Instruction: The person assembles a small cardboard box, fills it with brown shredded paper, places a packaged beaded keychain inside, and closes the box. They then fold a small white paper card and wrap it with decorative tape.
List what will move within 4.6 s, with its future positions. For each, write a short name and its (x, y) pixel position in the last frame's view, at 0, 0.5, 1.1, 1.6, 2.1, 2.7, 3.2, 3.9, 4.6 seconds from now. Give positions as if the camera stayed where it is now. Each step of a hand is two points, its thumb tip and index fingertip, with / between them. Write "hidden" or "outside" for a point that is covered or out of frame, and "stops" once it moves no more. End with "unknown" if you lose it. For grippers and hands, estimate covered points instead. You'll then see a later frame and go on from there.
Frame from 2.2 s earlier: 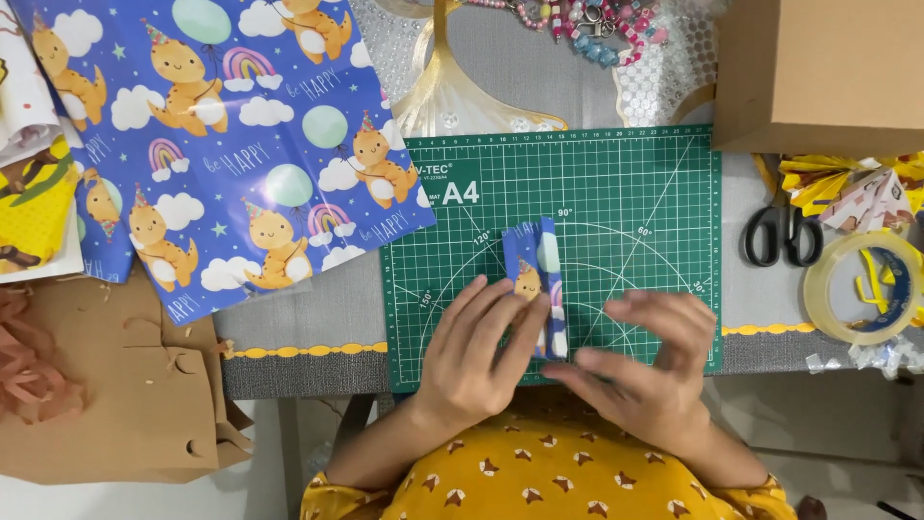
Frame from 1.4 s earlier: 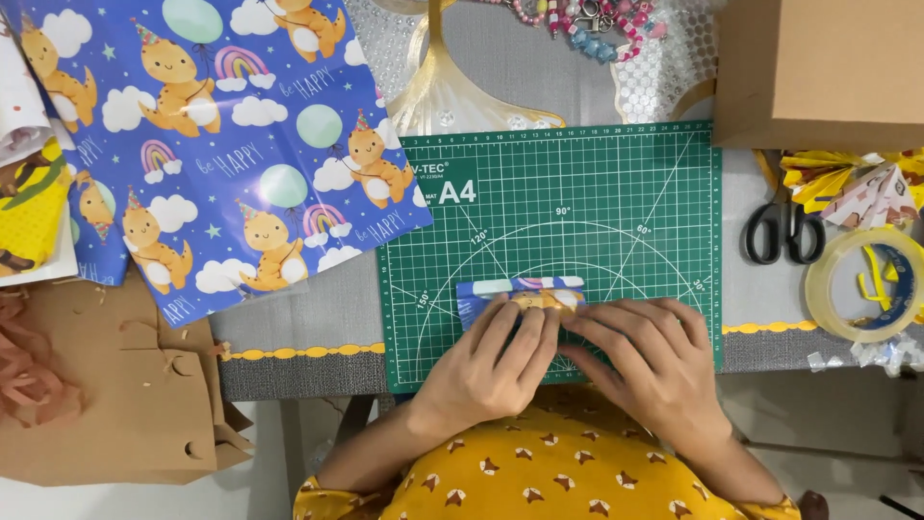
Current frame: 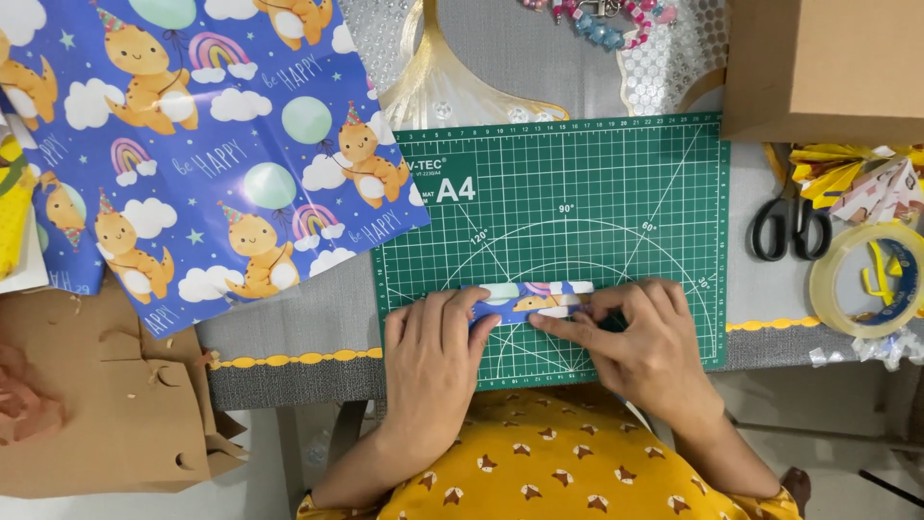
small folded piece of blue patterned wrapping paper: (533, 302) (529, 311) (534, 294) (533, 324) (537, 301) (539, 295) (542, 304) (563, 362) (540, 300)
left hand: (500, 318)/(480, 292) (500, 322)/(470, 311) (577, 396)/(543, 346) (531, 349)/(537, 341) (517, 314)/(509, 306) (505, 296)/(478, 279) (501, 297)/(486, 289) (558, 368)/(542, 349) (528, 323)/(524, 312)
right hand: (580, 317)/(542, 312) (559, 317)/(583, 306) (545, 360)/(557, 320) (572, 343)/(572, 334) (582, 316)/(586, 303) (591, 299)/(577, 302) (631, 303)/(582, 311) (560, 360)/(611, 317) (580, 318)/(571, 307)

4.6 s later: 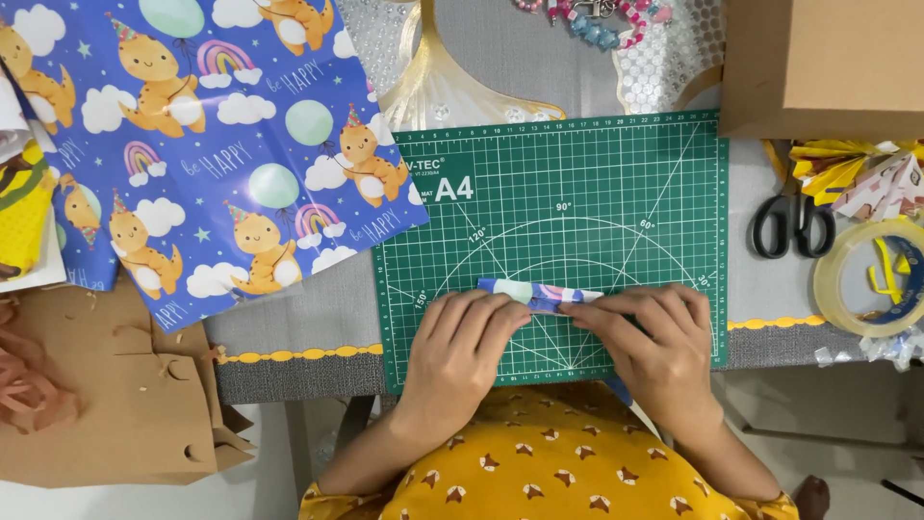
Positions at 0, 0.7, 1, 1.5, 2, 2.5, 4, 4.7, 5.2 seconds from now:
small folded piece of blue patterned wrapping paper: (540, 296) (550, 298) (544, 301) (551, 367) (533, 302) (543, 301) (545, 301) (544, 354) (572, 348)
left hand: (528, 319)/(523, 308) (517, 303)/(506, 278) (523, 310)/(506, 297) (556, 354)/(541, 337) (543, 318)/(544, 308) (514, 315)/(519, 301) (528, 306)/(514, 287) (551, 337)/(536, 318) (550, 378)/(562, 317)
right hand: (580, 314)/(571, 303) (600, 310)/(571, 299) (556, 312)/(582, 300) (558, 348)/(597, 310) (572, 314)/(580, 315) (583, 304)/(571, 298) (582, 316)/(603, 289) (558, 346)/(569, 324) (590, 340)/(604, 327)

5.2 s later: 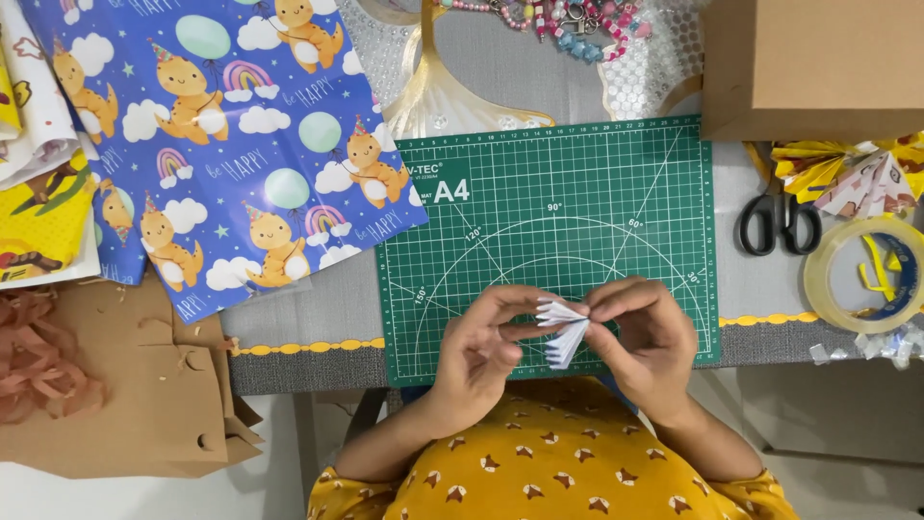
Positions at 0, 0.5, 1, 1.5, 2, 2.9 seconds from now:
left hand: (539, 351)/(552, 299) (545, 309)/(546, 300) (544, 326)/(541, 316) (545, 325)/(539, 313) (531, 338)/(530, 327) (527, 344)/(513, 337)
right hand: (584, 326)/(597, 313) (567, 351)/(597, 292) (587, 320)/(592, 323) (566, 326)/(568, 322) (606, 347)/(641, 321) (606, 364)/(607, 353)

